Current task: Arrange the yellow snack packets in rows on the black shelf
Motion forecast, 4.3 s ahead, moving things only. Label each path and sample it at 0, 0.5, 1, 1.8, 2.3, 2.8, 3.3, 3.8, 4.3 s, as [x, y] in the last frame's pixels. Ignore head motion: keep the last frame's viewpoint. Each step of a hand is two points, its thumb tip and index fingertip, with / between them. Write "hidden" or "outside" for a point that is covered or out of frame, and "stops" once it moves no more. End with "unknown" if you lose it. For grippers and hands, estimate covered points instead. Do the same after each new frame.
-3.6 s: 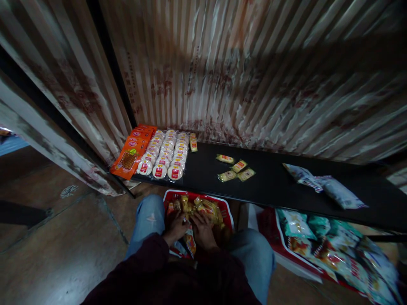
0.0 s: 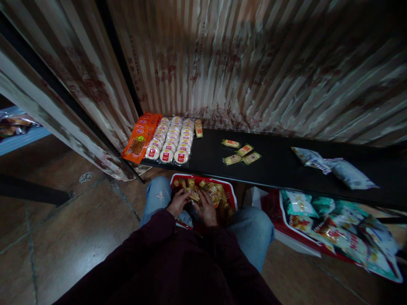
yellow snack packet with red label: [194, 195] [193, 192] [194, 191] [195, 187] [195, 189] [199, 183] [202, 179] [202, 168] [203, 156]
left hand: [192, 191]/[190, 190] [193, 195]/[193, 191] [193, 194]/[192, 191] [194, 190]/[192, 188] [195, 189]/[194, 188] [198, 188]/[196, 188] [199, 186]/[199, 181] [197, 177]/[200, 170] [199, 164]/[202, 158]
right hand: [195, 202]/[196, 193] [196, 196]/[195, 191] [197, 196]/[196, 190] [197, 193]/[199, 188] [200, 194]/[197, 189] [202, 190]/[202, 187] [204, 185]/[205, 180] [205, 173]/[205, 170] [205, 162]/[205, 159]

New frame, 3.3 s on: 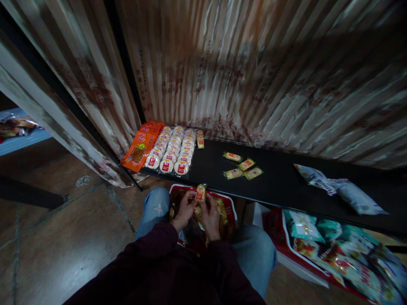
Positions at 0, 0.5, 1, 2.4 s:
yellow snack packet with red label: [201, 193] [202, 181] [203, 168] [203, 147]
left hand: [198, 200]/[198, 195] [196, 190]/[199, 183] [198, 176]/[201, 171] [204, 153]/[203, 149]
right hand: [203, 200]/[204, 194] [204, 187]/[204, 183] [205, 174]/[205, 171] [204, 154]/[204, 149]

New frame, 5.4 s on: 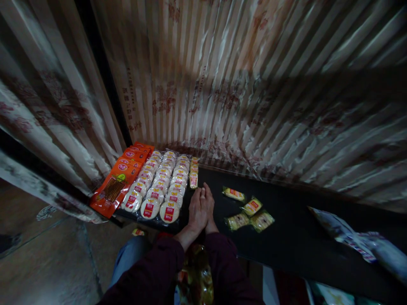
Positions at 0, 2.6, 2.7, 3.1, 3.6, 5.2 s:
yellow snack packet with red label: [237, 221] [204, 255] [203, 254] [199, 250] [201, 251] [194, 251]
left hand: [204, 197]/[203, 189] [195, 254]/[195, 252] [195, 254]/[193, 252] [194, 254]/[192, 250] [197, 257]/[198, 255] [191, 250]/[191, 253]
right hand: [203, 194]/[203, 186] [210, 256]/[214, 252] [209, 258]/[212, 253] [202, 260]/[205, 249] [203, 263]/[204, 257] [201, 268]/[198, 257]

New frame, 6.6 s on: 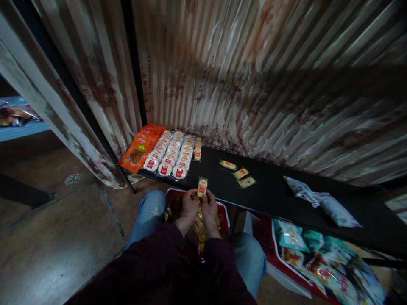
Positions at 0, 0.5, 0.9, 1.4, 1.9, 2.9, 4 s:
yellow snack packet with red label: [202, 187] [202, 178] [201, 172] [201, 162] [199, 158] [198, 157] [198, 155]
left hand: [196, 197]/[199, 191] [195, 189]/[199, 183] [196, 181]/[199, 174] [198, 169]/[200, 165] [200, 164]/[201, 160] stops
right hand: [205, 195]/[205, 190] [204, 185]/[203, 182] [202, 177]/[202, 176] [201, 168]/[201, 166] [201, 166]/[200, 163] [205, 157]/[201, 156] [209, 151]/[204, 152]

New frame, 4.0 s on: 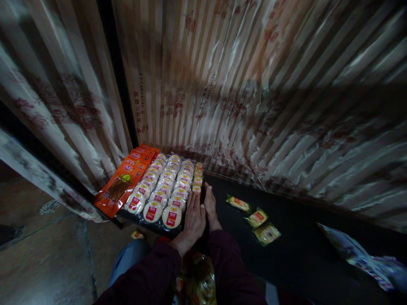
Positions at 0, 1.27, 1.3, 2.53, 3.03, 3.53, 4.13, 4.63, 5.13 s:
left hand: [202, 207]/[199, 194] [174, 301]/[182, 279] [173, 300]/[181, 278] outside/[188, 289] outside/[187, 289] outside/[185, 282] [181, 301]/[186, 280] [184, 296]/[187, 283] [180, 291]/[183, 277]
right hand: [210, 186]/[205, 183] [182, 301]/[176, 291] [181, 303]/[175, 294] unknown

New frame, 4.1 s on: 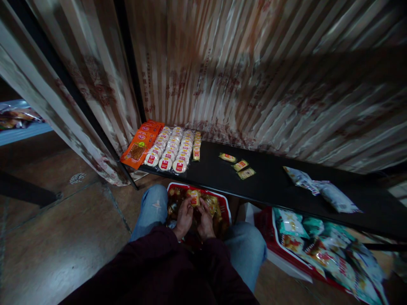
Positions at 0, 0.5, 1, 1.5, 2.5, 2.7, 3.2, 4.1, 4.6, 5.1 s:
yellow snack packet with red label: [195, 198] [193, 198] [193, 199] [193, 201] [197, 197] [198, 192] [199, 179] [199, 162] stops
left hand: [191, 208]/[193, 199] [193, 205]/[194, 200] [190, 205]/[192, 200] [190, 207]/[191, 203] [192, 207]/[195, 199] [193, 204]/[196, 195] [194, 190]/[198, 181] [197, 169]/[198, 163] [198, 165]/[197, 159] [199, 163]/[197, 159]
right hand: [198, 207]/[199, 198] [197, 205]/[197, 198] [198, 205]/[198, 199] [196, 206]/[195, 200] [199, 203]/[200, 197] [198, 199]/[199, 193] [199, 186]/[199, 182] [198, 169]/[200, 164] [198, 166]/[199, 161] [201, 164]/[202, 160]

